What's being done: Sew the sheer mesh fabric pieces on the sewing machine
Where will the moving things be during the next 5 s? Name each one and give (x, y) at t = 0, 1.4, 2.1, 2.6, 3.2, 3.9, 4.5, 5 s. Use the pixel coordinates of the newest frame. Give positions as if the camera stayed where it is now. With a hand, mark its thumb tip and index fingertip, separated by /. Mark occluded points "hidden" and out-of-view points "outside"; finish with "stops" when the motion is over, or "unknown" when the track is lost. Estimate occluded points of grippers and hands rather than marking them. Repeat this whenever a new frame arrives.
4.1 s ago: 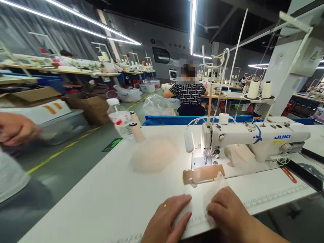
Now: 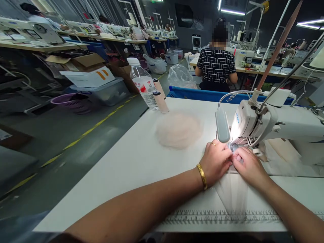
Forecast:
sheer mesh fabric piece: (232, 187) (233, 179) (238, 156) (239, 156) (232, 164) (234, 155) (232, 164) (232, 160)
left hand: (230, 160)/(229, 160) (230, 165)/(231, 159) (226, 159)/(229, 159) (233, 160)/(229, 163) (229, 166)/(231, 168) (229, 154)/(231, 161) (228, 163)/(228, 168) (226, 164)/(227, 167)
right hand: (235, 157)/(237, 162) (241, 157)/(232, 154) (245, 156)/(241, 161) (247, 154)/(245, 163) (237, 171)/(237, 174) (241, 154)/(235, 158) (234, 171)/(235, 172) (236, 165)/(233, 166)

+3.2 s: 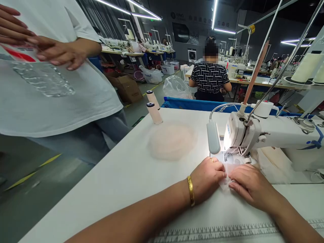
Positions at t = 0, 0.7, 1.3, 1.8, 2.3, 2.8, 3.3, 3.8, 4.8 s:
sheer mesh fabric piece: (227, 175) (229, 165) (227, 175) (227, 171) (226, 166) (228, 164) (227, 178) (228, 178) (228, 173)
left hand: (224, 177)/(226, 180) (223, 165)/(226, 172) (222, 174)/(223, 179) (221, 175)/(221, 179) (220, 166)/(222, 171) (223, 165)/(222, 164) (223, 181)/(217, 179) (221, 177)/(220, 179) (224, 180)/(223, 184)
right hand: (231, 183)/(232, 186) (235, 164)/(229, 168) (229, 183)/(230, 183) (230, 176)/(227, 177) (231, 172)/(229, 172) (232, 169)/(227, 162) (233, 177)/(225, 175) (240, 176)/(232, 178) (238, 179)/(228, 180)

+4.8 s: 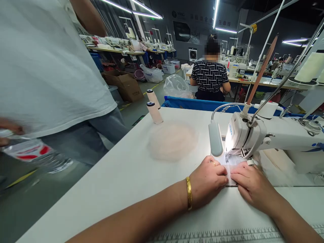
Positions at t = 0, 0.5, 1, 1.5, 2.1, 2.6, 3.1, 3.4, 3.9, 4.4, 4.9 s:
sheer mesh fabric piece: (229, 174) (228, 172) (228, 163) (224, 160) (213, 186) (228, 185) (226, 177) (225, 177) (225, 178) (246, 231) (229, 191)
left hand: (225, 182)/(225, 186) (222, 178)/(224, 182) (221, 167)/(221, 173) (222, 167)/(222, 156) (209, 174)/(208, 166) (220, 171)/(220, 178) (221, 171)/(230, 166) (222, 171)/(229, 169) (222, 170)/(226, 172) (241, 215)/(237, 217) (228, 177)/(225, 183)
right hand: (240, 181)/(229, 182) (239, 180)/(229, 181) (240, 173)/(227, 169) (239, 170)/(228, 162) (226, 207)/(212, 206) (238, 205)/(235, 196) (231, 172)/(231, 179) (231, 172)/(230, 179) (230, 175)/(227, 171) (242, 204)/(246, 215) (232, 170)/(235, 173)

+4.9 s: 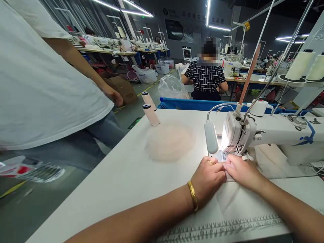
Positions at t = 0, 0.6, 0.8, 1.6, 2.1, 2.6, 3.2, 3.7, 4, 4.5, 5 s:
sheer mesh fabric piece: (227, 186) (227, 176) (228, 175) (226, 172) (225, 169) (226, 168) (225, 165) (226, 163) (225, 165) (223, 167) (223, 166)
left hand: (226, 173)/(223, 179) (224, 175)/(225, 170) (224, 174)/(225, 168) (224, 172)/(223, 173) (222, 168)/(222, 172) (222, 170)/(225, 173) (221, 164)/(222, 169) (221, 162)/(222, 161) (222, 167)/(215, 158) (221, 182)/(220, 177) (222, 177)/(224, 177)
right hand: (229, 166)/(232, 169) (233, 166)/(225, 167) (233, 165)/(225, 163) (229, 180)/(228, 179) (231, 175)/(229, 178) (231, 172)/(227, 172) (232, 167)/(226, 165) (233, 164)/(227, 159) (235, 166)/(227, 163) (233, 173)/(226, 176) (235, 172)/(226, 174)

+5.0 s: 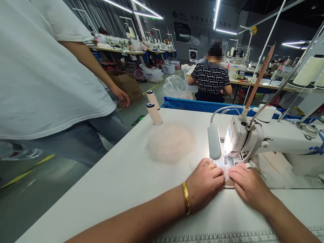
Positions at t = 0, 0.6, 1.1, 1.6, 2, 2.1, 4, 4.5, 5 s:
sheer mesh fabric piece: (224, 171) (224, 168) (226, 163) (221, 169) (178, 211) (168, 210) hidden hidden hidden
sheer mesh fabric piece: hidden hidden hidden hidden hidden hidden (277, 164) (222, 198) (221, 213)
left hand: (223, 183)/(225, 183) (220, 177)/(223, 180) (222, 171)/(223, 171) (213, 173)/(212, 176) (170, 203)/(171, 195) (167, 195)/(166, 187) (211, 199)/(217, 198) (220, 196)/(215, 183) (219, 192)/(222, 168)
right hand: (236, 178)/(227, 180) (238, 175)/(226, 174) (235, 171)/(227, 164) (233, 180)/(223, 174) (182, 197)/(192, 199) (175, 191)/(186, 191) (278, 173)/(270, 172) (236, 206)/(233, 193) (229, 195)/(224, 182)

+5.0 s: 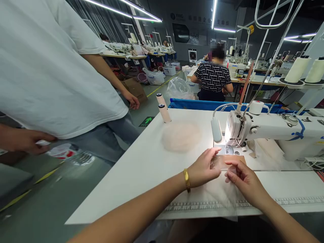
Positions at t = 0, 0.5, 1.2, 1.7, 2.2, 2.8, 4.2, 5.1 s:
sheer mesh fabric piece: (222, 186) (229, 179) (225, 180) (225, 180) (225, 181) (225, 181) (229, 189) (228, 177)
left hand: (220, 171)/(222, 154) (231, 167)/(225, 167) (225, 161)/(225, 161) (225, 161)/(223, 166) (227, 163)/(223, 161) (229, 162)/(222, 161) (233, 170)/(222, 174) (226, 162)/(226, 162)
right hand: (227, 172)/(224, 164) (233, 165)/(231, 160) (225, 160)/(228, 164) (226, 160)/(228, 163) (228, 160)/(228, 166) (229, 160)/(230, 165) (231, 164)/(234, 171) (235, 160)/(226, 161)

